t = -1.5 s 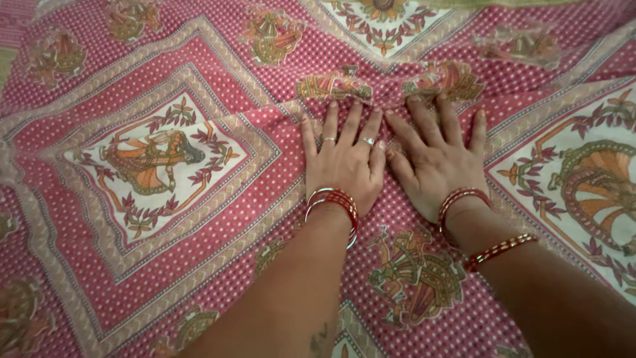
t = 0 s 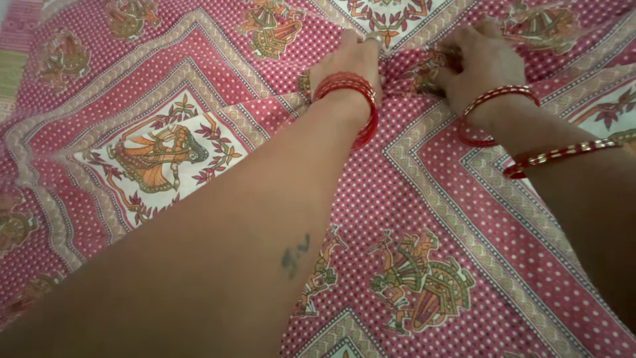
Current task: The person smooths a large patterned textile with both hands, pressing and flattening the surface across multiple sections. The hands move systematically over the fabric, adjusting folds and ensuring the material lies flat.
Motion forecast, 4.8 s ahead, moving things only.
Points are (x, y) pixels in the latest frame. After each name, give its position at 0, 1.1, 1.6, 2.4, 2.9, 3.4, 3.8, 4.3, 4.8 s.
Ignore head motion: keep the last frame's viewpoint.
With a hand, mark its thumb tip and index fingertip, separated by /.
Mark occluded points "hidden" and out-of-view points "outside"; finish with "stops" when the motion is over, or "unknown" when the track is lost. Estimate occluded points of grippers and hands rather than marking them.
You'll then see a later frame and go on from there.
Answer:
pink patterned bedsheet: (373, 174) (364, 166) (362, 167) (368, 173) (357, 160) (439, 171) (438, 167) (445, 154) (448, 149)
left hand: (367, 79)/(372, 50) (364, 48)/(364, 45) (352, 34)/(350, 25) (380, 37)/outside (479, 93)/(467, 49) (479, 65)/(460, 21) (477, 59)/(457, 17) (474, 52)/(457, 10) (474, 54)/(456, 8)
right hand: (440, 76)/(448, 50) (424, 41)/(439, 45) (454, 31)/(466, 31) (452, 38)/(458, 32) (460, 24)/(467, 30) (535, 96)/(559, 58) (534, 70)/(543, 30) (520, 34)/outside outside

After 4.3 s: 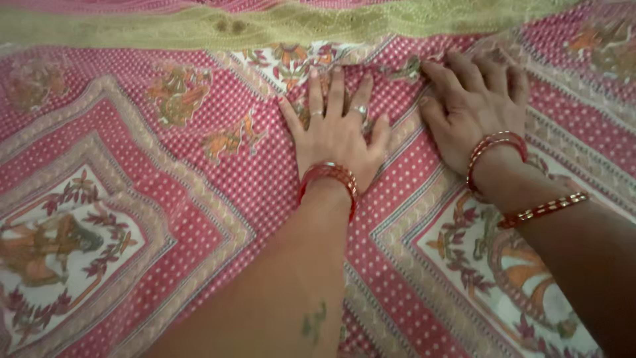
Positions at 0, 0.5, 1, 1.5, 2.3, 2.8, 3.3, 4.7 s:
pink patterned bedsheet: (368, 219) (371, 212) (384, 194) (371, 205) (374, 170) (374, 164) (367, 158) (362, 148)
left hand: (381, 117)/(363, 75) (383, 118)/(363, 73) (385, 112)/(363, 56) (382, 116)/(356, 70) (366, 38)/(365, 28) (384, 28)/(365, 19) (385, 53)/(375, 34) (363, 4)/outside
right hand: (426, 98)/(428, 57) (413, 59)/(422, 61) (383, 50)/(385, 49) (423, 61)/(439, 37) (433, 105)/(421, 38) (432, 107)/(421, 36) (436, 87)/(429, 29) (414, 21)/(422, 3)

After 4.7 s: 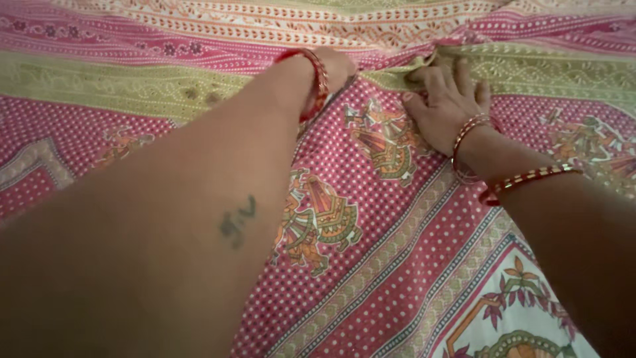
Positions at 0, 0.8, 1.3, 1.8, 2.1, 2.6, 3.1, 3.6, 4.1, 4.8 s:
pink patterned bedsheet: (343, 219) (341, 218) (354, 207) (352, 222) (348, 218) (358, 214) (365, 221) (365, 214) (329, 215) (261, 236)
left hand: (353, 67)/(339, 53) (339, 22)/(336, 24) (364, 15)/(356, 16) (418, 85)/(415, 50) (393, 76)/(380, 63) (396, 62)/(386, 32) (394, 59)/(383, 32) (400, 72)/(394, 47) (323, 144)/(320, 110) (239, 147)/(234, 119)
right hand: (407, 101)/(416, 78) (407, 100)/(420, 54) (406, 96)/(424, 56) (417, 79)/(418, 42) (420, 77)/(421, 47) (412, 75)/(418, 42) (411, 74)/(416, 42) (414, 75)/(419, 41) (403, 72)/(416, 36) (268, 147)/(255, 110)

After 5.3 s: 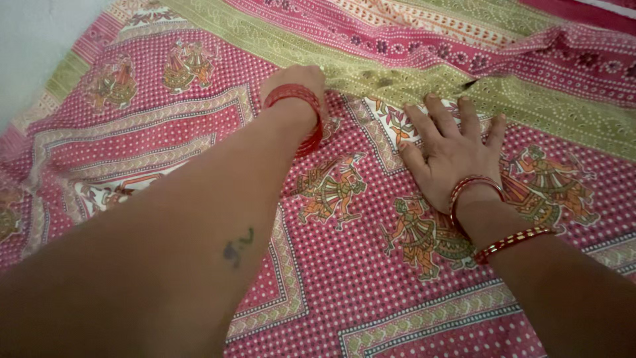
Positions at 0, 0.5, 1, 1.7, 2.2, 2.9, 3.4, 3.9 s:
pink patterned bedsheet: (348, 219) (342, 214) (335, 216) (334, 232) (323, 220) (294, 195) (293, 192) (288, 208)
left hand: (318, 110)/(306, 90) (323, 55)/(305, 68) (326, 86)/(321, 93) (332, 138)/(334, 102) (315, 121)/(322, 92) (233, 85)/(233, 74) (232, 58)/(228, 57) (257, 151)/(256, 133)
right hand: (408, 147)/(412, 105) (407, 149)/(418, 94) (368, 143)/(365, 111) (348, 144)/(351, 101) (333, 128)/(340, 91) stops

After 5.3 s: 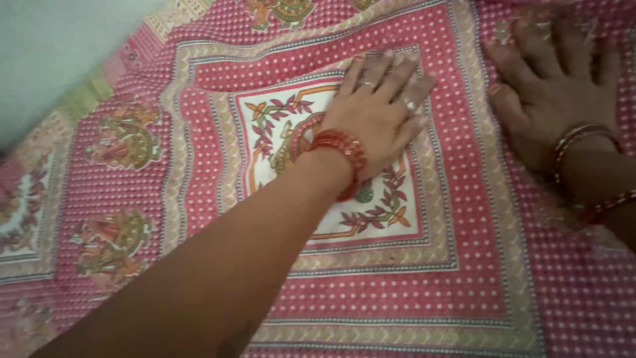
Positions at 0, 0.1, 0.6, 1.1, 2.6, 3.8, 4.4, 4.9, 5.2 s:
pink patterned bedsheet: (437, 199) (434, 202) (419, 199) (404, 198) (405, 184) (401, 188) (381, 177) (378, 166) (383, 177)
left hand: (421, 114)/(429, 72) (404, 126)/(410, 82) (398, 117)/(407, 70) (401, 117)/(408, 70) (381, 68)/(377, 28) (353, 60)/(350, 19) (347, 25)/outside stops
right hand: (502, 92)/(500, 45) (503, 101)/(497, 54) (475, 65)/(501, 8) (364, 9)/outside (400, 74)/(398, 28) (401, 38)/outside (391, 42)/(394, 6) stops

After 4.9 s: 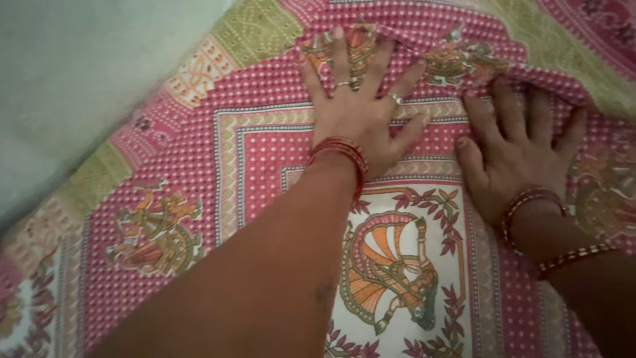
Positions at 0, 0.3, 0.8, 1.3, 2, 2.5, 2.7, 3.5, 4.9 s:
pink patterned bedsheet: (447, 288) (442, 286) (438, 285) (440, 286) (383, 340) (319, 352) (276, 354) (234, 324) (222, 266)
left hand: (421, 118)/(416, 65) (424, 117)/(420, 60) (413, 148)/(395, 106) (393, 108)/(346, 62) (296, 253)/(254, 182) (242, 260)/(217, 197) (180, 247)/(172, 182) (182, 237)/(166, 191) (167, 159)/(157, 123)
right hand: (465, 145)/(473, 97) (466, 141)/(475, 93) (470, 135)/(483, 82) (371, 162)/(351, 118) (362, 225)/(353, 157) (315, 252)/(299, 184) (287, 244)/(269, 177) (229, 252)/(215, 198) (161, 132)/(183, 85)

